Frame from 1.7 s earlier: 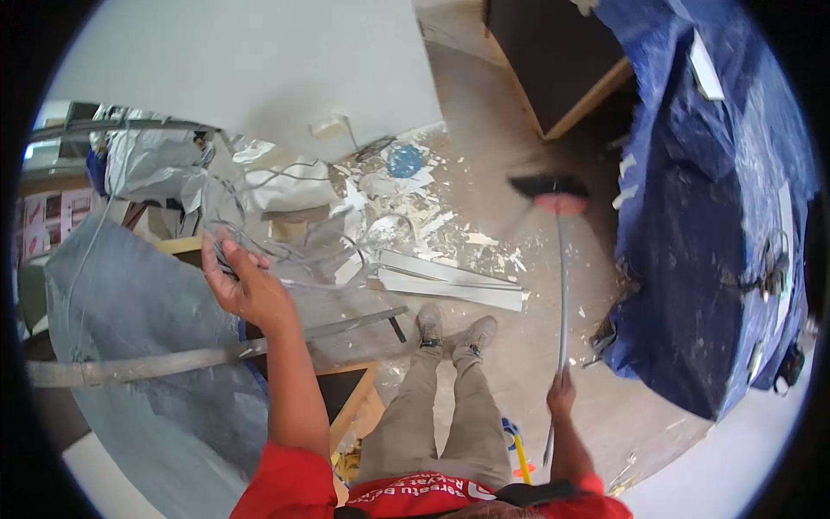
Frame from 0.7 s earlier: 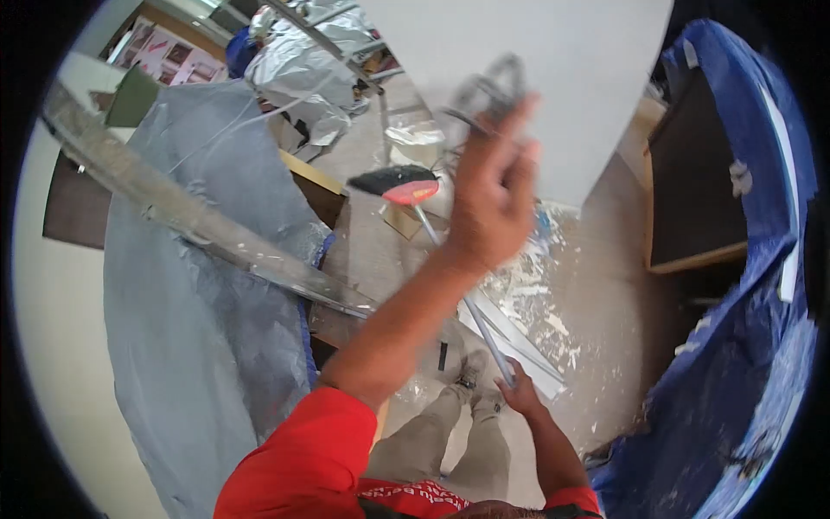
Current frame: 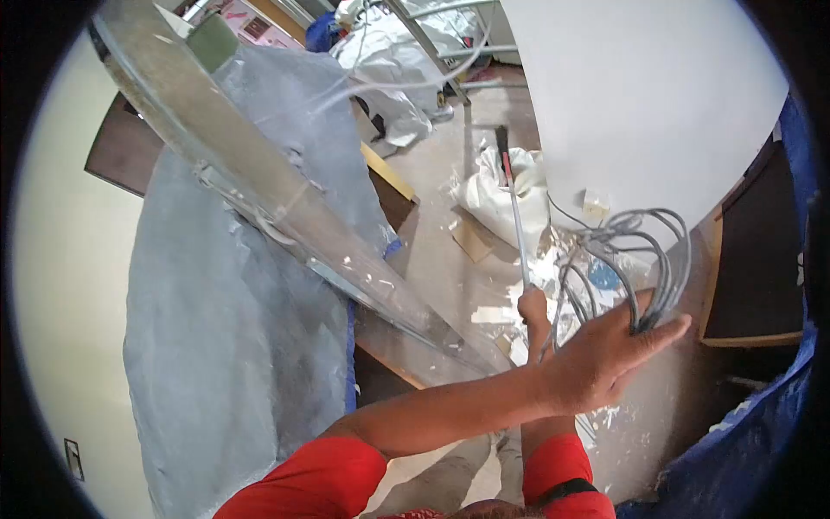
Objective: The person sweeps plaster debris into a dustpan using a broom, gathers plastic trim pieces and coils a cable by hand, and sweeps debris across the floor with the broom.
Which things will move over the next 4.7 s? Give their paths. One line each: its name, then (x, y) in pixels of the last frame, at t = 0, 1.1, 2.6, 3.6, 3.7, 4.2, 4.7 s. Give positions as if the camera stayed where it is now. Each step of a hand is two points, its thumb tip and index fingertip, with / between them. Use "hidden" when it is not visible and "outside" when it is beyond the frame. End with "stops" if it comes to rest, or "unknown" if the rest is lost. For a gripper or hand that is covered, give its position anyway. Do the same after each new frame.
broom with red head and grey handle: (515, 210) (594, 418) (622, 394) stops
coiled grey cable bundle: (629, 266) (652, 204) (498, 281) (573, 286) (570, 283) (554, 255) (510, 234)
white woven sack: (503, 197) (604, 358) (593, 324) outside outside outside outside
left hand: (637, 353)/(682, 311) (652, 193)/(666, 164) (496, 247)/(493, 238) (584, 258)/(589, 243) (583, 251)/(590, 236) (571, 220)/(569, 205) (543, 193)/(537, 164)
right hand: (523, 295)/(525, 289) outside (574, 372)/(569, 362) outside outside outside (561, 451)/(573, 460)

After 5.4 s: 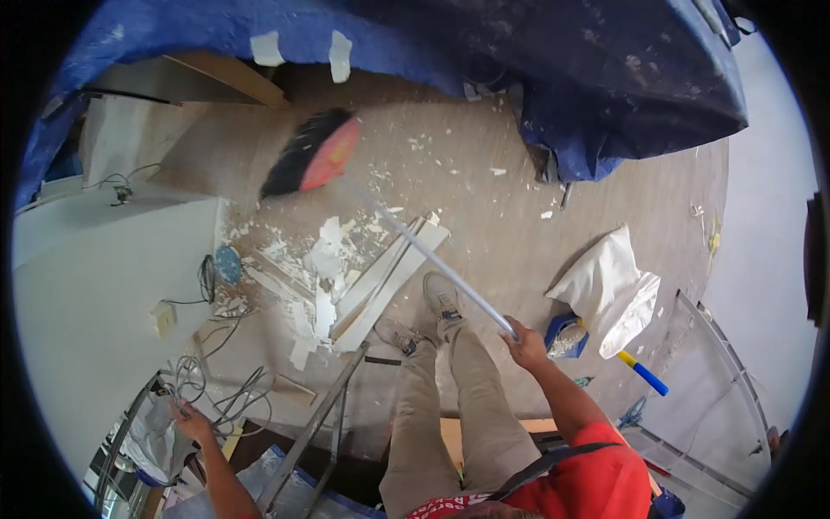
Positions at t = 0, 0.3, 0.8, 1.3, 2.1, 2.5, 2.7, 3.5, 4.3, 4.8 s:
broom with red head and grey handle: (399, 228) (492, 165) (522, 306) (533, 256) (421, 115) (422, 308) (365, 286) (306, 351) (248, 368) (245, 362)
coiled grey cable bundle: (211, 393) (213, 400) (216, 412) (218, 417) (216, 407) (225, 398) (222, 416) (136, 450) (128, 503) (143, 505)
left hand: (181, 400)/(169, 400) (182, 397)/(169, 395) (187, 415)/(176, 410) (191, 422)/(180, 418) (191, 412)/(181, 410) (202, 409)/(195, 410) (195, 421)/(188, 423) (128, 463)/(127, 467) unknown
right hand: (501, 330)/(505, 316) (531, 266)/(532, 255) (559, 412)/(560, 396) (553, 351)/(553, 343) (448, 186)/(454, 185) (531, 387)/(534, 368) (506, 387)/(508, 362) (534, 383)/(530, 359) (348, 361)/(330, 344) (336, 342)/(322, 327)

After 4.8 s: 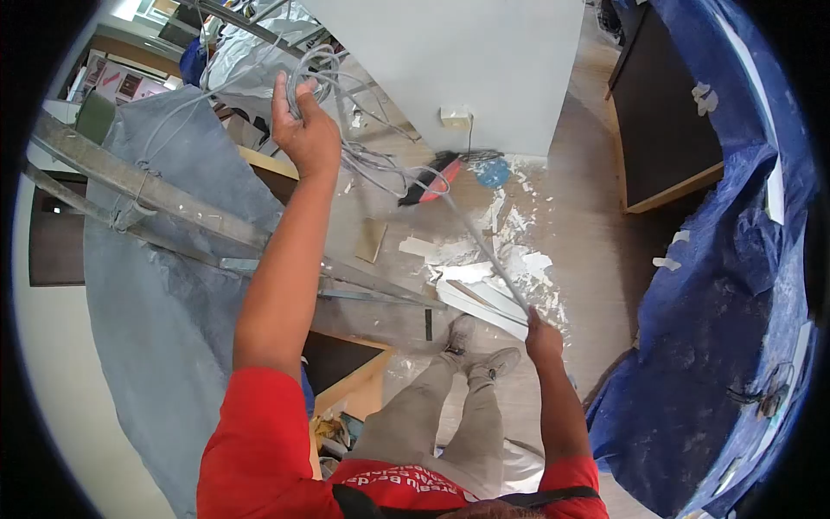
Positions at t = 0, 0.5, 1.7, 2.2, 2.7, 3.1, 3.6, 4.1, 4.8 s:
broom with red head and grey handle: (475, 236) (438, 253) (528, 327) (501, 230) (533, 282) (524, 236) (524, 234) (558, 292) (569, 257)
coiled grey cable bundle: (331, 110) (307, 125) (326, 134) (320, 109) (342, 137) (366, 132) (376, 131) (375, 151) (382, 161)
round blue disc: (492, 170) (492, 170) (492, 170) (492, 170) (532, 227) (544, 224) stops
brown cardboard piece: (371, 240) (371, 240) (460, 235) (470, 240) stops
white plaster debris: (493, 253) (493, 253) (523, 260) (520, 262) (506, 265) (518, 265) stops
left hand: (304, 87)/(287, 79) (286, 102)/(271, 99) (306, 105)/(287, 95) (290, 82)/(274, 68) (320, 113)/(304, 101) (333, 110)/(317, 96) (345, 113)/(328, 100) (354, 132)/(339, 117) (355, 141)/(341, 128)
right hand: (534, 328)/(536, 312) (523, 345)/(522, 328) (594, 436)/(597, 418) (554, 307)/(555, 296) (568, 407)/(576, 393) (572, 337)/(575, 324) (557, 327)/(561, 318) (553, 423)/(561, 411) (562, 369)/(574, 352)

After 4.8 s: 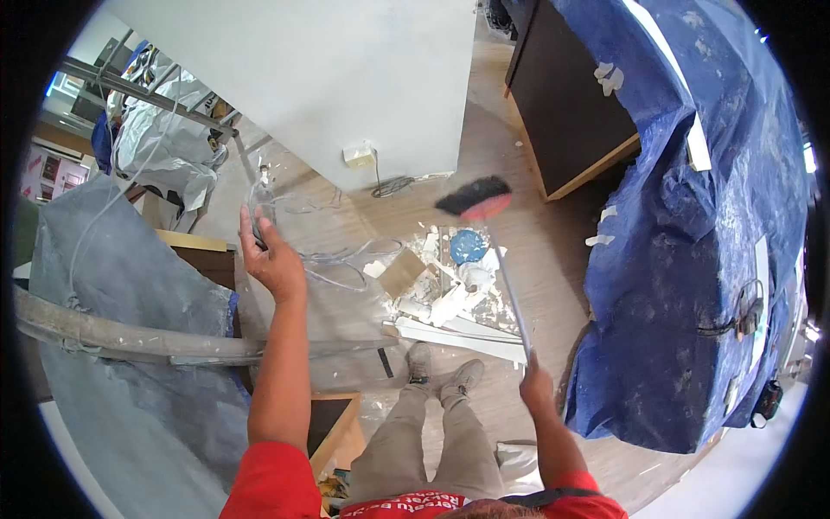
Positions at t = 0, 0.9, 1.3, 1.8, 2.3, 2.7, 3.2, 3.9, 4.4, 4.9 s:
broom with red head and grey handle: (502, 266) (474, 283) (456, 291) (464, 286) (509, 363) (436, 298) (475, 340) (442, 301) (484, 360) (477, 364)
coiled grey cable bundle: (296, 234) (310, 227) (306, 235) (310, 242) (289, 241) (295, 255) (281, 235) (356, 232) (423, 218) (463, 190)
round blue disc: (468, 247) (468, 247) (468, 247) (468, 247) (510, 302) stops
brown cardboard piece: (402, 272) (402, 272) (402, 272) (402, 272) (402, 272) (402, 272) (397, 292) (434, 281) hidden hidden
white plaster debris: (456, 288) (456, 288) (456, 288) (456, 288) (454, 314) (461, 312) (466, 314) (487, 317) stops
left hand: (264, 221)/(248, 208) (286, 214)/(268, 200) (282, 224)/(265, 210) (284, 226)/(268, 212) (275, 235)/(257, 222) (276, 241)/(256, 228) (261, 219)/(241, 211) (310, 218)/(312, 220) (401, 200)/(403, 199) (447, 195)/(430, 190)
right hand: (527, 371)/(534, 352) (484, 398)/(490, 381) (482, 402)/(486, 385) (485, 385)/(492, 367) (530, 475)/(537, 459) (490, 400)/(492, 383) (525, 443)/(531, 422) (505, 391)/(503, 372) (525, 473)/(527, 455) (503, 480)/(510, 467)

